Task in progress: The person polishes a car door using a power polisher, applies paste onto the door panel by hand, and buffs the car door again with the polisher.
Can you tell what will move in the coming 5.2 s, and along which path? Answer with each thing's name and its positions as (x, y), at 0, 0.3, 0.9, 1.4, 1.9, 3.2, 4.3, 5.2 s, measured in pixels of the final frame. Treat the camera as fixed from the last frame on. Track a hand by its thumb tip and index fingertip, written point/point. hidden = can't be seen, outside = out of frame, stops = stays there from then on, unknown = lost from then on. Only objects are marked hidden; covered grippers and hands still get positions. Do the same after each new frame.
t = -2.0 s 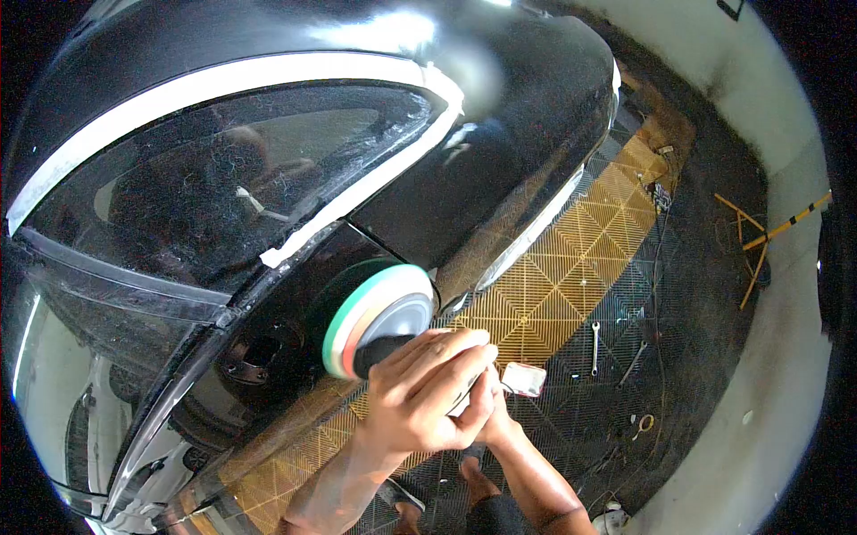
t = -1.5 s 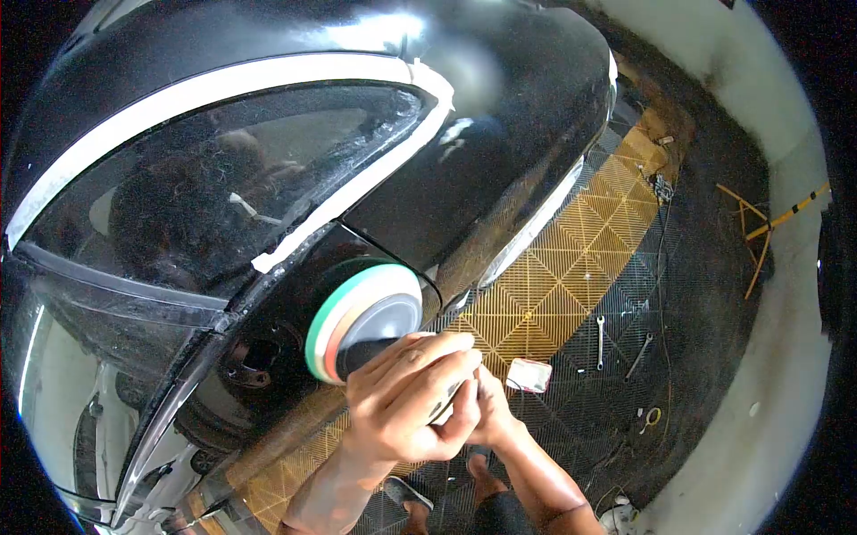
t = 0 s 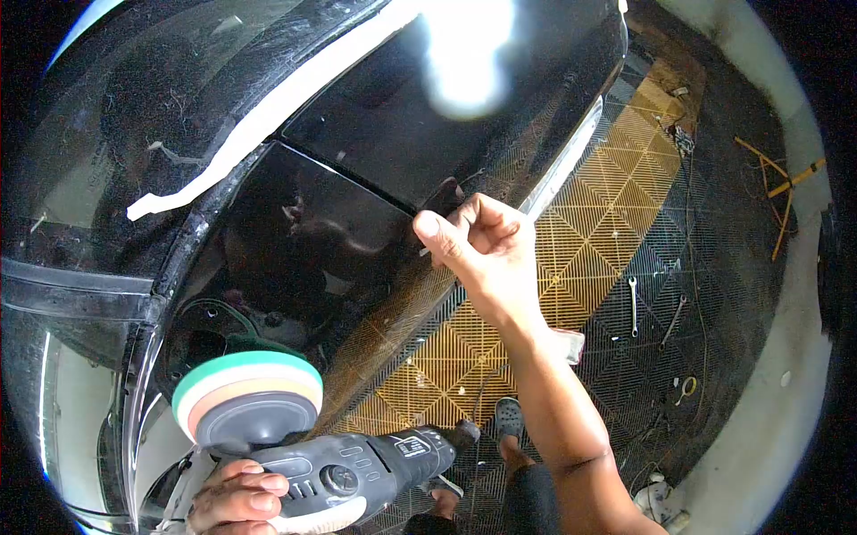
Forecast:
gray power polisher with green pad: (327, 465) (328, 462) (339, 441) (387, 415) (337, 450) (418, 329) (383, 343) (293, 232)
left hand: outside/(245, 527) outside/(280, 527) (344, 530)/(296, 499) (375, 497)/(313, 469) (318, 526)/(271, 503) (516, 372)/(515, 334) (470, 409)/(463, 386) (358, 269)/(330, 201)
right hand: (415, 218)/(457, 248) (419, 221)/(460, 246) (414, 499)/(388, 392) (413, 228)/(457, 249) (411, 215)/(469, 239) (453, 427)/(485, 323) (433, 433)/(459, 339) (386, 416)/(439, 271)

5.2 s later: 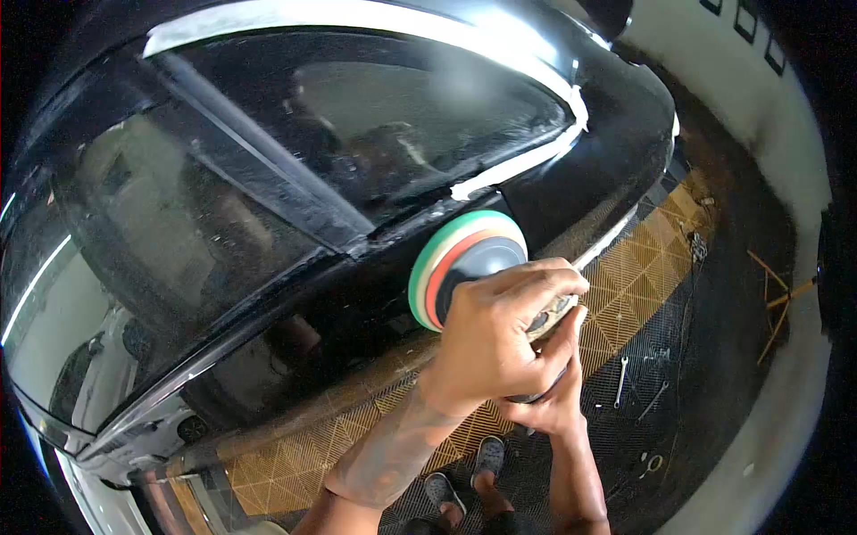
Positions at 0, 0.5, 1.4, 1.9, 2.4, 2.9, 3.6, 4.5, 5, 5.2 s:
gray power polisher with green pad: (489, 274) (422, 332) (270, 449) (263, 470) (334, 489) (362, 447) (299, 483) (290, 476) (353, 452) (313, 467)
left hand: (568, 312)/(575, 283) (486, 385)/(484, 364) (243, 477)/(233, 458) (178, 469)/(166, 447) (252, 489)/(231, 435) (331, 406)/(288, 365) (221, 441)/(201, 421) (199, 420)/(185, 410) (317, 400)/(279, 378) (250, 423)/(226, 403)
right hand: (497, 403)/(545, 318) (448, 427)/(479, 371) (312, 495)/(318, 425) (371, 513)/(350, 461) (399, 504)/(396, 467) (407, 490)/(424, 442) (369, 504)/(370, 478) (365, 512)/(359, 463) (407, 497)/(414, 441) (382, 503)/(380, 453)

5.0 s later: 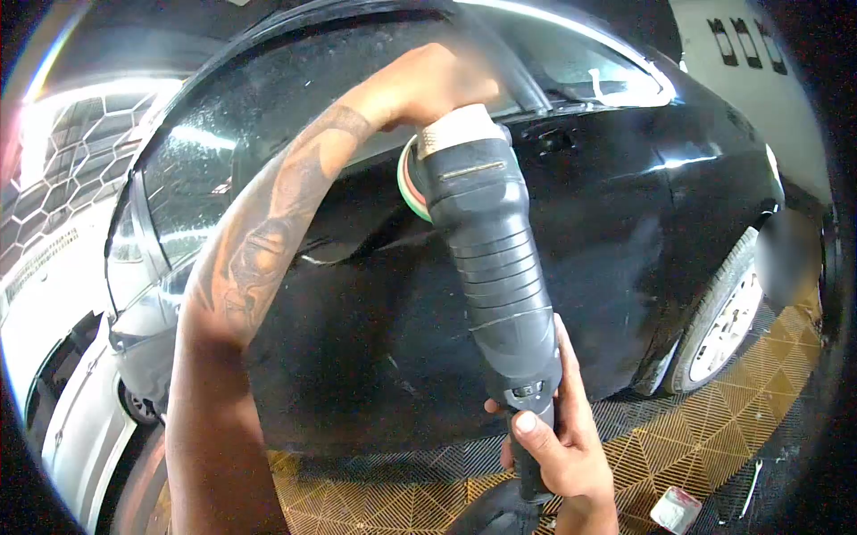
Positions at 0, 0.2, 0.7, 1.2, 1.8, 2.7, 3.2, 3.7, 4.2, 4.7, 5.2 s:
gray power polisher with green pad: (487, 241) (420, 253) (330, 284) (499, 233) (369, 275) (510, 233) (429, 250) (368, 283) (533, 270) (659, 246) (656, 232)
left hand: (491, 108)/(467, 101) (417, 123)/(404, 123) (310, 157)/(304, 167) (483, 103)/(475, 96) (364, 140)/(340, 144) (493, 103)/(485, 98) (410, 114)/(405, 109) (355, 145)/(340, 157) (533, 125)/(505, 127) (682, 138)/(658, 127) (674, 130)/(651, 121)
right hand: (517, 416)/(559, 323) (460, 431)/(505, 334) (380, 443)/(422, 346) (524, 413)/(570, 320) (419, 437)/(459, 339) (539, 412)/(572, 320) (461, 423)/(506, 328) (404, 448)/(450, 358) (548, 435)/(583, 353) (640, 383)/(658, 330) (641, 374)/(665, 318)

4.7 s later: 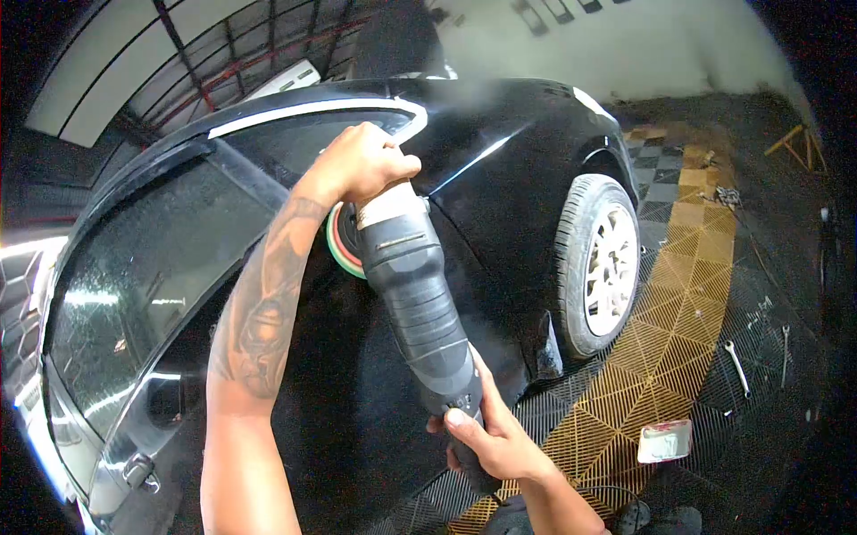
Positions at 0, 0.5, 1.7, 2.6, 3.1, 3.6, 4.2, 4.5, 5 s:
gray power polisher with green pad: (412, 288) (408, 275) (255, 415) (208, 394) (183, 409) (192, 394) (153, 427) (166, 421) (147, 448)
left hand: (409, 168)/(386, 170) (406, 161)/(386, 165) (218, 310)/(210, 304) (171, 290)/(167, 296) (146, 305)/(145, 316) (159, 303)/(150, 303) (121, 354)/(120, 350) (134, 344)/(131, 341) (108, 371)/(109, 384)
right hand: (444, 418)/(466, 352) (437, 411)/(466, 339) (323, 523)/(348, 446) (288, 516)/(284, 420) (268, 525)/(261, 441) (249, 506)/(276, 421) (216, 522)/(207, 448) (214, 523)/(232, 448) (209, 530)/(212, 471)

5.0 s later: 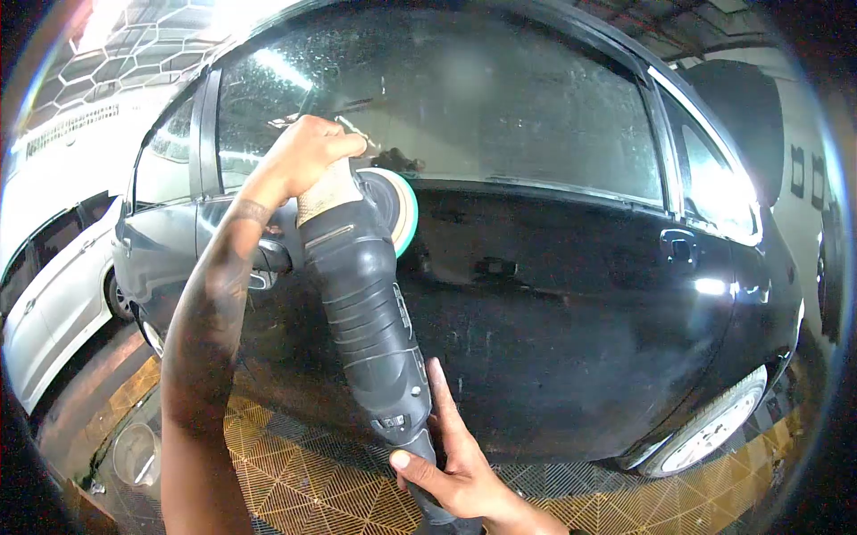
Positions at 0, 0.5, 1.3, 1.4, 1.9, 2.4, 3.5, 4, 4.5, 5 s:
gray power polisher with green pad: (359, 288) (476, 302) (467, 309) (499, 312) (560, 321) (450, 307) (490, 327) (586, 325) (552, 322) (467, 323)
left hand: (367, 149)/(341, 160) (470, 160)/(473, 156) (463, 157)/(442, 163) (494, 161)/(474, 159) (555, 172)/(552, 166) (441, 166)/(431, 160) (488, 160)/(451, 174) (589, 179)/(575, 181) (555, 179)/(539, 169) (470, 171)/(447, 169)
right hand: (392, 456)/(430, 371) (496, 480)/(541, 389) (493, 481)/(524, 392) (521, 484)/(550, 399) (556, 483)/(600, 403) (476, 473)/(522, 388) (514, 484)/(548, 404) (584, 484)/(617, 406) (558, 483)/(595, 403) (494, 480)/(535, 400)

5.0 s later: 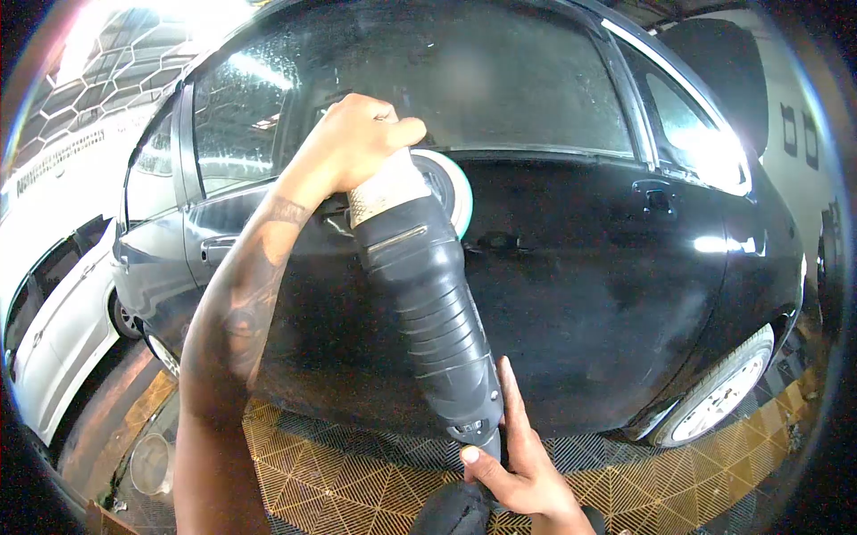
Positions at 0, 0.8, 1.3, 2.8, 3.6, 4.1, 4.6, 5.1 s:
gray power polisher with green pad: (418, 288) (450, 323) (591, 317) (460, 332) (601, 324) (622, 334) (484, 303) (341, 282)
left hand: (411, 140)/(390, 142) (442, 158)/(414, 166) (626, 182)/(590, 176) (471, 178)/(435, 185) (637, 184)/(600, 177) (664, 200)/(629, 189) (508, 155)/(471, 158) (335, 148)/(312, 162)
right hand: (464, 452)/(505, 366) (480, 468)/(527, 389) (575, 464)/(613, 404) (476, 477)/(527, 401) (575, 470)/(611, 405) (597, 462)/(624, 410) (491, 462)/(540, 392) (379, 439)/(431, 361)

